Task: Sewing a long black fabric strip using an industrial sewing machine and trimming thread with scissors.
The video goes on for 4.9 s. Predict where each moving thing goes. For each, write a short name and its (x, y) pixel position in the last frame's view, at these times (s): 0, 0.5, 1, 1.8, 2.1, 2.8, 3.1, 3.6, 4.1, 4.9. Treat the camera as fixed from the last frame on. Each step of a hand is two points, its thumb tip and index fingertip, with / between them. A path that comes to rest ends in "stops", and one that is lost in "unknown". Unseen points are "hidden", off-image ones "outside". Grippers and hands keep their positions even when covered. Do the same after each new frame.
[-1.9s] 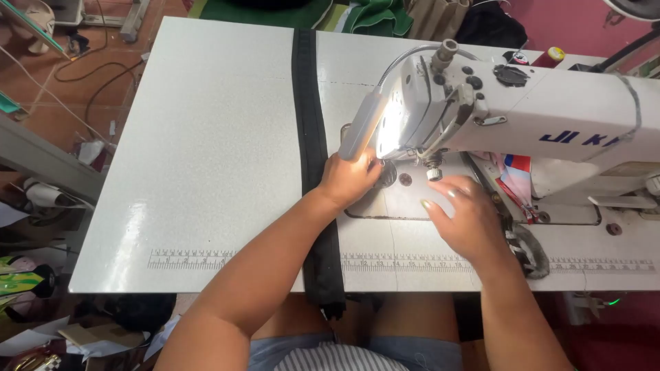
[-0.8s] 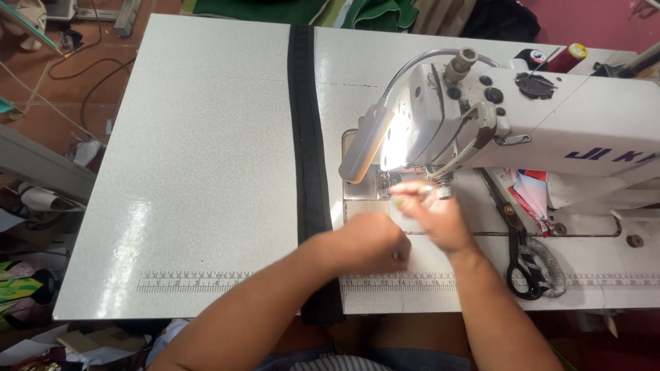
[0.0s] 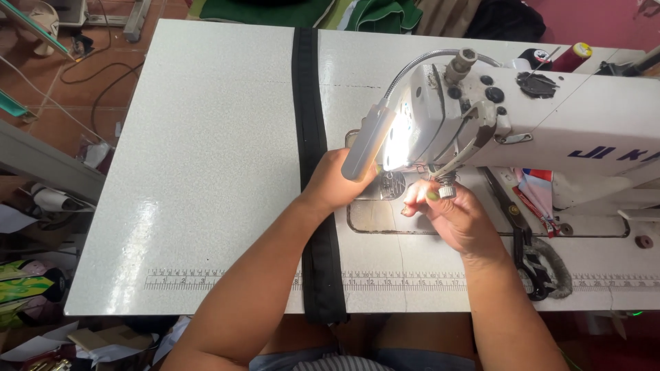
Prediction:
long black fabric strip: (311, 160) (311, 160) (311, 160) (311, 160) (311, 160) (311, 160) (311, 160) (317, 193) (324, 214) (361, 203)
left hand: (374, 170)/(363, 175) (393, 251)/(393, 248) (379, 240)/(385, 237) (425, 184)/(419, 202) (396, 214)/(396, 219) (395, 225)/(392, 226) (417, 273)/(421, 261) (311, 153)/(318, 136) (370, 328)/(341, 293) (361, 220)/(351, 200)
right hand: (429, 194)/(419, 201) (414, 198)/(408, 197) (428, 210)/(416, 215) (427, 203)/(429, 211) (415, 214)/(408, 218) (425, 194)/(417, 192) (420, 201)/(418, 197) (395, 222)/(410, 210) (424, 188)/(417, 185) (428, 179)/(436, 189)

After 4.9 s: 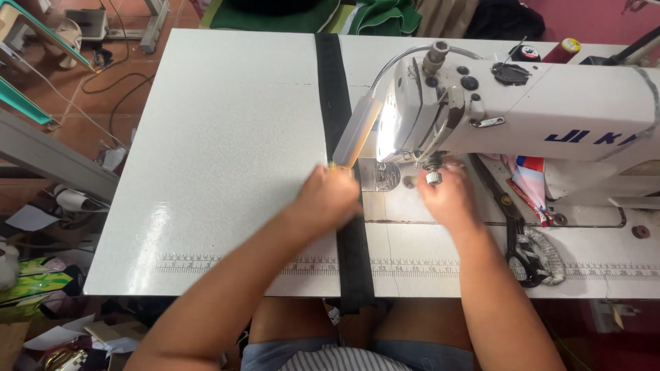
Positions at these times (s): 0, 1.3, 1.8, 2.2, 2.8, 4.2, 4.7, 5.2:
long black fabric strip: (349, 185) (364, 217) (375, 234) (378, 245) (377, 236) stops
left hand: (357, 211)/(347, 191) (365, 222)/(361, 199) (372, 247)/(368, 214) (374, 242)/(383, 210) (372, 229)/(378, 189) (388, 207)/(374, 205) (371, 210)/(365, 213) (334, 184)/(324, 192)
right hand: (422, 172)/(430, 182) (392, 181)/(395, 176) (384, 193)/(381, 190) (385, 201)/(383, 188) (391, 184)/(396, 174) (388, 225)/(386, 219) (399, 203)/(393, 201) (409, 185)/(410, 179)

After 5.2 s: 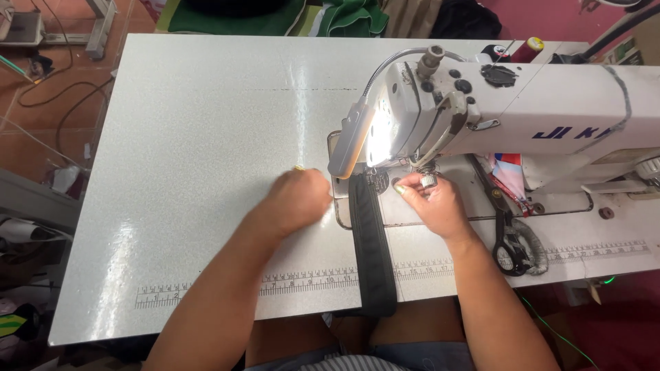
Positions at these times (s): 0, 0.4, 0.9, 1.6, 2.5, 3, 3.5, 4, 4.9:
long black fabric strip: (370, 242) (371, 244) (370, 243) (369, 243) (372, 240) (370, 233) (370, 223) (367, 216) (368, 209)
left hand: (324, 193)/(313, 202) (371, 215)/(374, 203) (308, 171)/(304, 157) (363, 224)/(354, 191) (370, 232)/(363, 199) (365, 225)/(359, 186) (371, 234)/(360, 185) (366, 220)/(357, 177) (369, 228)/(362, 182)
right hand: (399, 188)/(399, 183) (393, 233)/(392, 228) (376, 223)/(377, 200) (376, 237)/(377, 213) (375, 238)/(376, 211) (425, 197)/(436, 180) (377, 229)/(380, 208) stops

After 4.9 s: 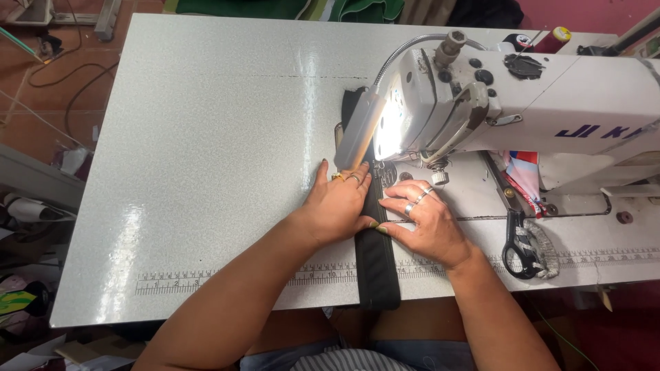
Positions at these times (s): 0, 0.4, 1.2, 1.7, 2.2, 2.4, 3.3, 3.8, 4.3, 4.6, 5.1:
long black fabric strip: (372, 204) (375, 201) (360, 194) (366, 188) (369, 184) (376, 187) (362, 180) (368, 180) stops
left hand: (372, 224)/(367, 177) (382, 238)/(367, 181) (372, 213)/(360, 154) (370, 222)/(360, 168) (382, 206)/(351, 169) (383, 211)/(373, 172) (368, 204)/(365, 160) (382, 217)/(351, 178) (380, 198)/(351, 142) (367, 194)/(362, 149) (363, 206)/(361, 173)
right hand: (378, 227)/(383, 205) (385, 216)/(386, 198) (370, 242)/(375, 213) (381, 224)/(379, 207) (384, 221)/(386, 202) (384, 222)/(384, 201) (370, 239)/(376, 217) (394, 216)/(390, 200) (385, 228)/(384, 206) (367, 237)/(375, 210) (359, 246)/(369, 214)

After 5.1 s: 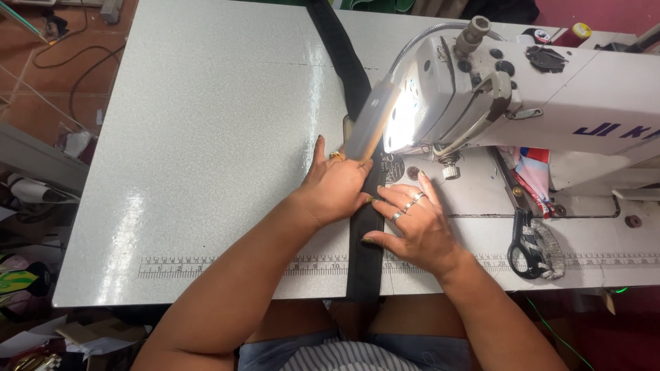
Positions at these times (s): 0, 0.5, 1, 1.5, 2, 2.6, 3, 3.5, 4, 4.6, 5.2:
left hand: (369, 198)/(368, 165) (386, 209)/(373, 156) (394, 208)/(362, 150) (383, 184)/(356, 120) (375, 173)/(356, 111) (380, 207)/(367, 163) (393, 213)/(358, 164) (383, 188)/(364, 134) (373, 173)/(354, 115) (388, 212)/(369, 161) (390, 198)/(363, 146)
right hand: (364, 237)/(376, 205) (386, 217)/(389, 196) (400, 211)/(398, 197) (379, 224)/(385, 202) (359, 240)/(368, 220) (390, 219)/(391, 207) (397, 213)/(397, 205) (387, 219)/(388, 204) (367, 227)/(377, 205) (397, 208)/(395, 196) (397, 213)/(397, 198)

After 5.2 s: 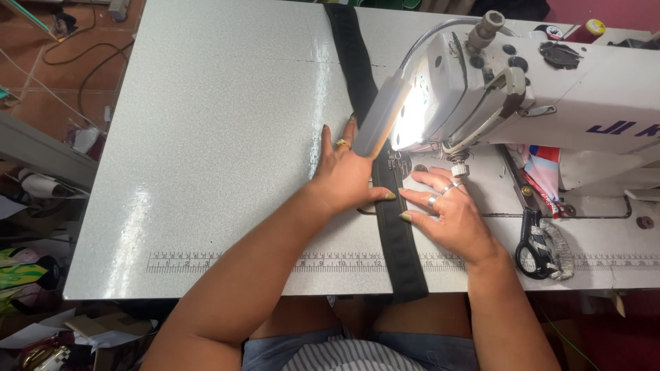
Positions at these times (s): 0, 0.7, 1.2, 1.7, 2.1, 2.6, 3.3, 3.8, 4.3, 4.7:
left hand: (396, 196)/(370, 144) (373, 190)/(378, 173) (382, 215)/(376, 163) (396, 223)/(382, 173) (404, 235)/(384, 187) (373, 215)/(373, 163) (384, 215)/(374, 169) (393, 212)/(386, 170) (384, 213)/(382, 157) (379, 197)/(381, 147)
right hand: (403, 211)/(403, 197) (371, 227)/(380, 200) (385, 219)/(390, 200) (407, 207)/(403, 194) (409, 203)/(403, 193) (379, 232)/(383, 211) (393, 217)/(397, 201) (405, 206)/(402, 190) (394, 214)/(395, 198) (381, 224)/(386, 202)

